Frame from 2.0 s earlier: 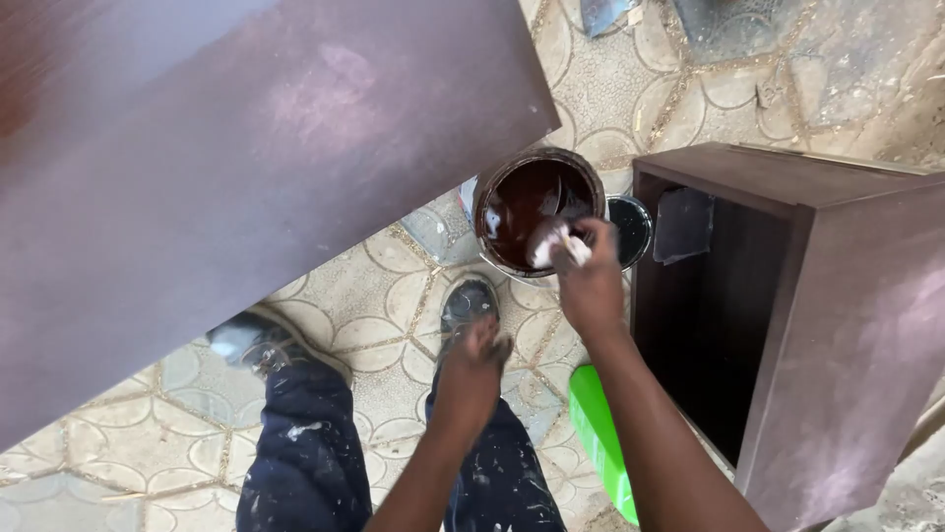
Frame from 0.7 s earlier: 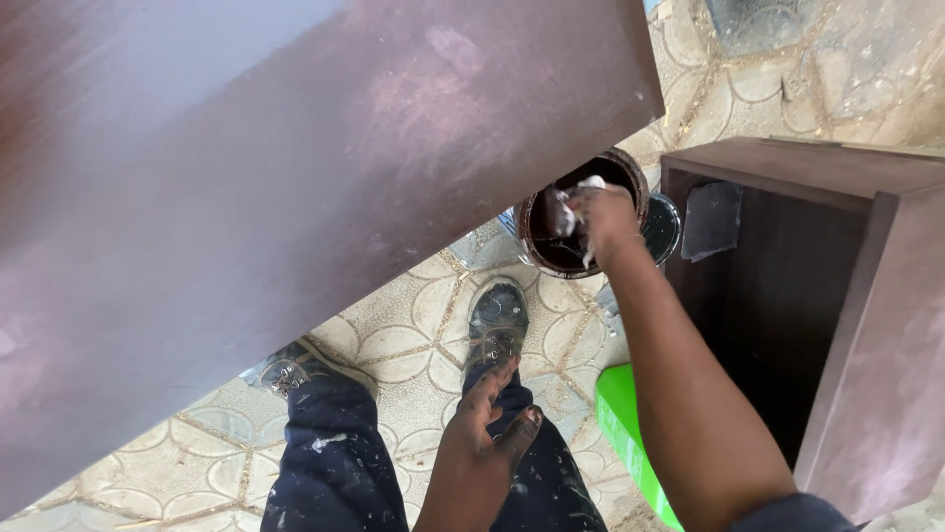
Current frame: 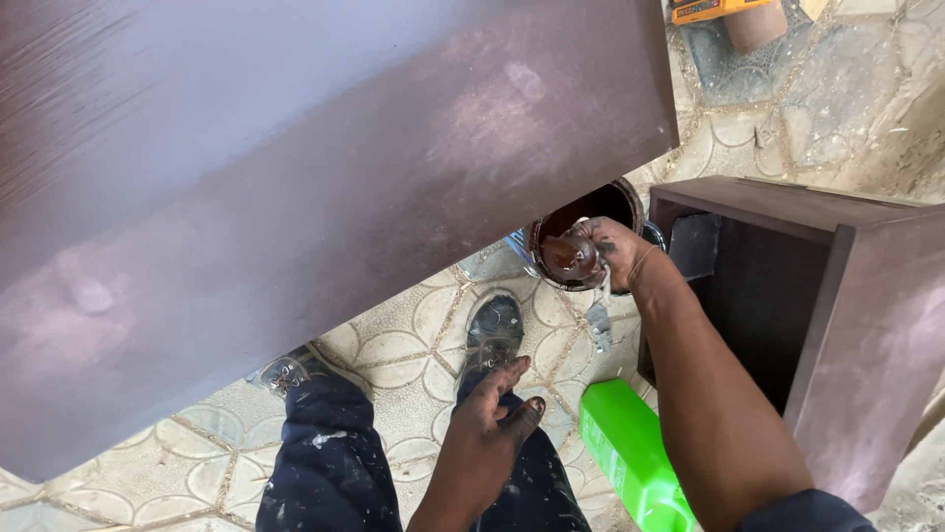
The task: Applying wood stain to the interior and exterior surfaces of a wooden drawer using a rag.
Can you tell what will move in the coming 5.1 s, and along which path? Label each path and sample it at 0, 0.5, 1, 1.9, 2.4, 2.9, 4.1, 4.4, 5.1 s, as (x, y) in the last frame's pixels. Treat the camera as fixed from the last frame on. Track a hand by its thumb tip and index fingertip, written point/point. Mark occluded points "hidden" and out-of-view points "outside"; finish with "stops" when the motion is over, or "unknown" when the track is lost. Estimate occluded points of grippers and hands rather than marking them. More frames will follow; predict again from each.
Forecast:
stain-soaked white rag: (571, 256) (571, 262) (379, 160) outside (1, 345) (127, 218) (248, 45) outside (252, 226)
left hand: (537, 401)/(527, 359) (505, 401)/(506, 370) (135, 496)/(108, 421) (342, 440)/(215, 348) (329, 442)/(225, 351) (358, 421)/(259, 346) (333, 406)/(242, 346) (361, 429)/(251, 340) (344, 436)/(256, 355)
right hand: (574, 243)/(576, 247) (574, 252)/(571, 260) (360, 146)/(377, 122) (625, 4)/(617, 20) (60, 357)/(5, 313) (177, 170)/(117, 145) (276, 82)/(238, 3) outside (284, 257)/(260, 197)

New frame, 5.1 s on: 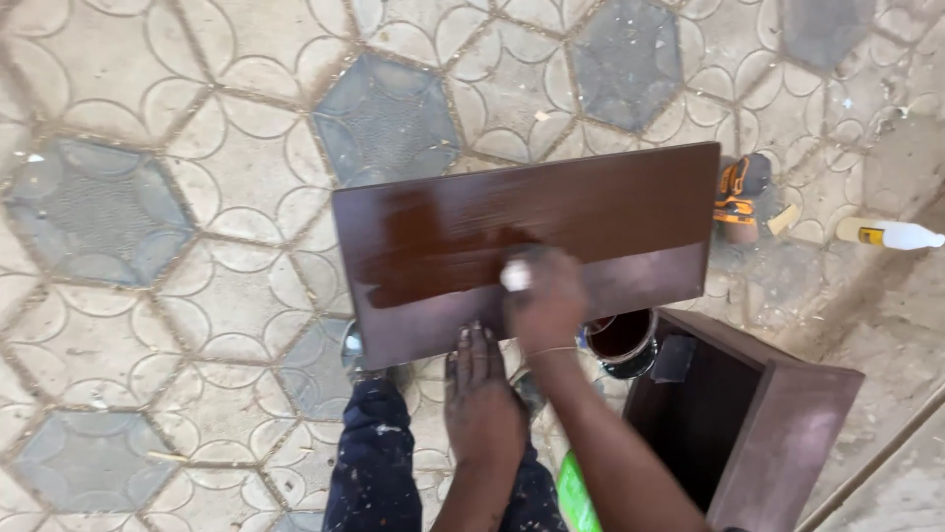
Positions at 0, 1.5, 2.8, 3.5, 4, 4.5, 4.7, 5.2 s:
stain-soaked white rag: (518, 270) (616, 327) (624, 310) (680, 308) (752, 283) (737, 274) (686, 271) (748, 270)
left hand: (518, 387)/(492, 331) (567, 391)/(556, 371) (502, 346)/(526, 351) (500, 360)/(512, 354) (535, 375)/(525, 339) (527, 367)/(529, 350) (524, 364)/(522, 349) (521, 365)/(508, 359)
right hand: (526, 289)/(530, 260) (629, 317)/(617, 317) (638, 304)/(640, 294) (685, 303)/(679, 300) (746, 271)/(744, 278) (722, 271)/(724, 266) (680, 266)/(688, 274) (736, 261)/(747, 264)

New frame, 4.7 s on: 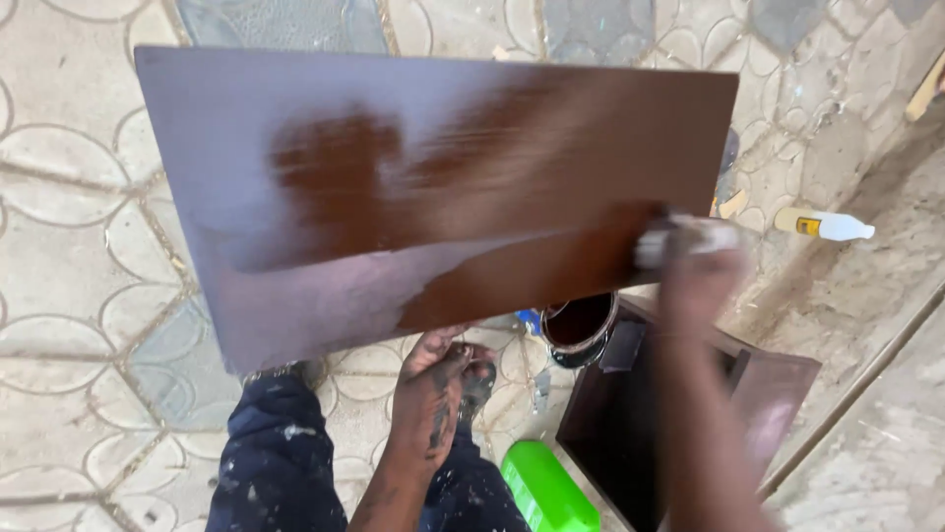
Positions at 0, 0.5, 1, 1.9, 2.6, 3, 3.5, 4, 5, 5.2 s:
stain-soaked white rag: (673, 241) (743, 242) (143, 456) (561, 302) (559, 322) (560, 329) (561, 325) (564, 352) (446, 325) (542, 314)
left hand: (468, 360)/(465, 340) (464, 361)/(447, 353) (432, 375)/(417, 355) (543, 412)/(547, 389) (519, 398)/(523, 380) (506, 399)/(513, 381) (493, 397)/(500, 381) (436, 388)/(449, 373) outside outside
right hand: (667, 233)/(675, 245) (731, 229)/(742, 234) (203, 468)/(149, 410) (567, 309)/(559, 305) (578, 314)/(567, 313) (566, 328)/(570, 329) (561, 314)/(559, 326) (573, 352)/(566, 342) (444, 339)/(454, 311) (528, 315)/(532, 310)

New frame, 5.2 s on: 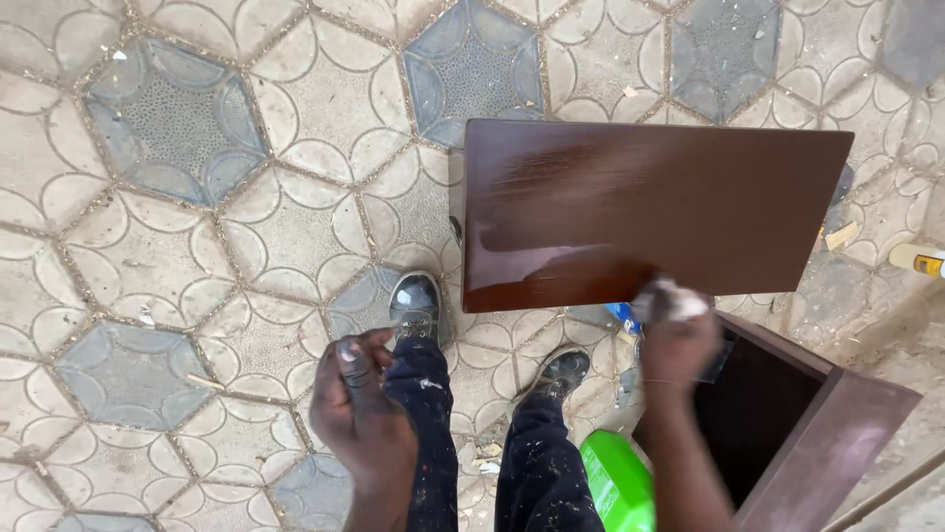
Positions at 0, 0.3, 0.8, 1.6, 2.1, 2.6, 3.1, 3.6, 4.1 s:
stain-soaked white rag: (664, 301) (482, 288) (414, 274) (706, 237) (403, 319) (448, 346) (681, 342) (682, 353) (665, 321)
left hand: (355, 351)/(386, 340) (386, 337)/(419, 336) (384, 310)/(427, 317) (481, 343)/(500, 372) (494, 338)/(513, 364) (423, 308)/(444, 312) (513, 331)/(522, 343) (659, 387)/(647, 376) (640, 385)/(631, 378)
right hand: (653, 301)/(657, 298) (487, 279)/(496, 271) (431, 275)/(431, 250) (700, 251)/(707, 232) (425, 337)/(424, 310) (459, 348)/(458, 343) (688, 340)/(683, 349) (701, 351)/(704, 345) (670, 311)/(669, 318)

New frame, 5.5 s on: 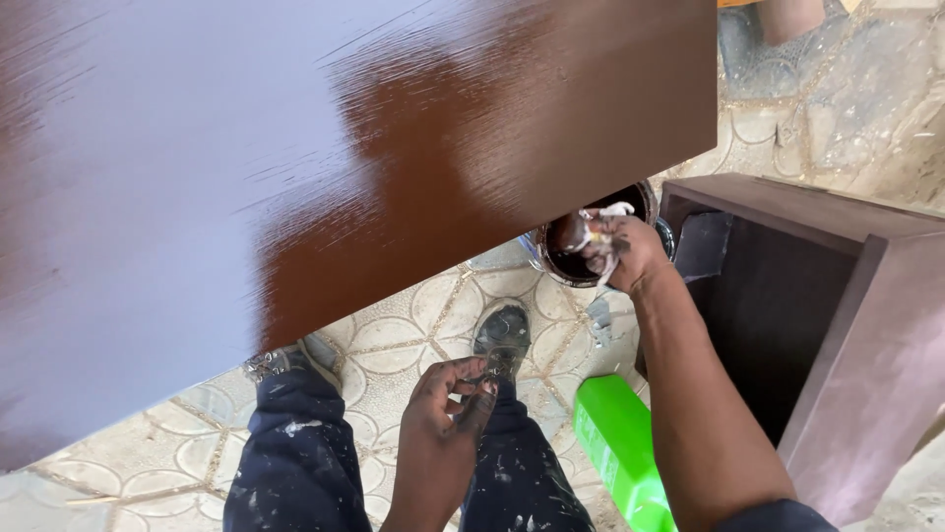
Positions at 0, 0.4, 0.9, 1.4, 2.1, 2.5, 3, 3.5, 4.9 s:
stain-soaked white rag: (588, 235) (585, 256) (582, 241) (589, 240) (586, 261) (582, 228) (571, 227) (594, 238) (578, 328)
left hand: (491, 385)/(489, 367) (483, 390)/(480, 367) (493, 398)/(491, 375) (512, 395)/(509, 374) (536, 387)/(532, 370) (552, 391)/(546, 372) (544, 387)/(539, 368) (533, 386)/(528, 367) (440, 450)/(448, 420)
right hand: (595, 226)/(584, 223) (590, 243)/(595, 252) (580, 245)/(583, 233) (591, 237)/(586, 245) (591, 264)/(589, 250) (583, 231)/(592, 217) (580, 221)/(578, 222) (602, 232)/(588, 229) (584, 316)/(561, 291)

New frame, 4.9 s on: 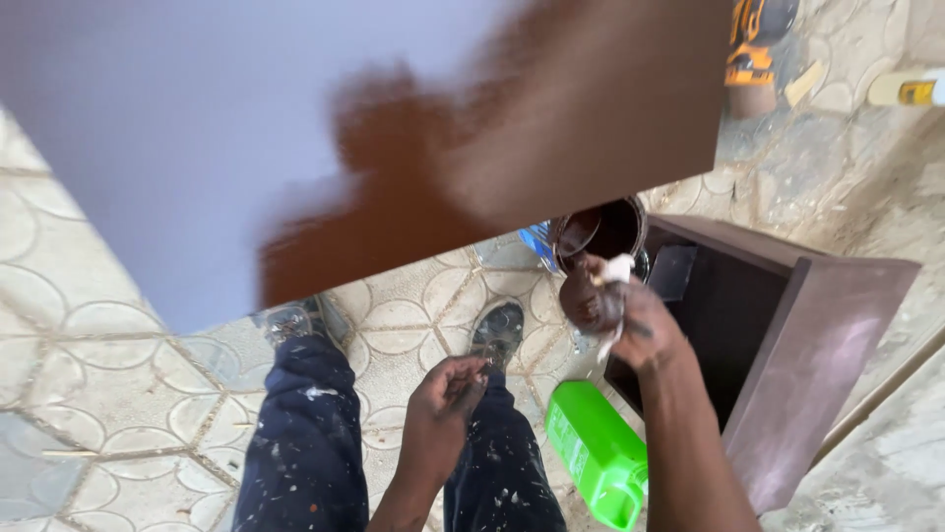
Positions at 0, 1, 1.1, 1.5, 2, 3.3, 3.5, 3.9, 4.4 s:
stain-soaked white rag: (595, 296) (341, 261) (229, 319) (808, 133) (5, 388) outside (419, 179) (796, 120) (593, 242)
left hand: (484, 377)/(484, 362) (168, 505)/outside outside (347, 454)/(340, 525) outside outside outside (570, 425)/(546, 482) (601, 387)/(608, 379)
right hand: (602, 285)/(583, 268) (347, 265)/(337, 243) (262, 329)/(241, 281) (786, 132)/(802, 128) (81, 388)/(19, 354) outside (424, 202)/(422, 157) (779, 123)/(791, 118) (597, 242)/(604, 237)

